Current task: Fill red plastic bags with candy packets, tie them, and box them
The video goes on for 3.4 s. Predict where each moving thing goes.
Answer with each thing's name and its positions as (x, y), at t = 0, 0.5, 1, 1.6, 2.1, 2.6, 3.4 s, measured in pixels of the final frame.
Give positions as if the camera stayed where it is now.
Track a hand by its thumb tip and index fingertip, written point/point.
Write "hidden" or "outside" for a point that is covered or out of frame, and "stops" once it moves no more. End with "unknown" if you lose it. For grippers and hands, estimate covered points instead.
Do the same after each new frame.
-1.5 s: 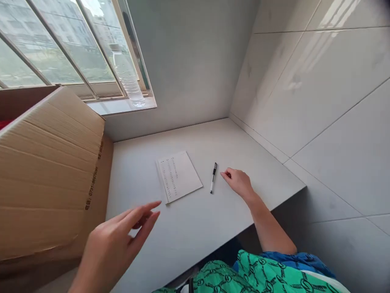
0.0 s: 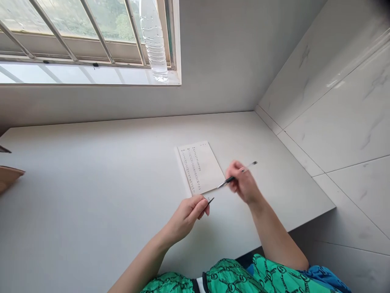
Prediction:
black and clear pen: (237, 174) (218, 168) (216, 169) (217, 168) (226, 176) (217, 185) (202, 182)
pen cap with black clip: (210, 202) (211, 205) (212, 206) (212, 206) (201, 191) (200, 193) (191, 169)
left hand: (206, 200)/(207, 215) (207, 203)/(206, 211) (207, 204)/(206, 210) (207, 204)/(206, 209) (199, 194)/(200, 195) (199, 199)/(201, 198) (194, 195)/(192, 183)
right hand: (228, 168)/(230, 174) (204, 169)/(204, 172) (203, 170)/(203, 174) (204, 170)/(204, 174) (212, 177)/(209, 183) (206, 184)/(194, 189) (205, 195)/(199, 174)

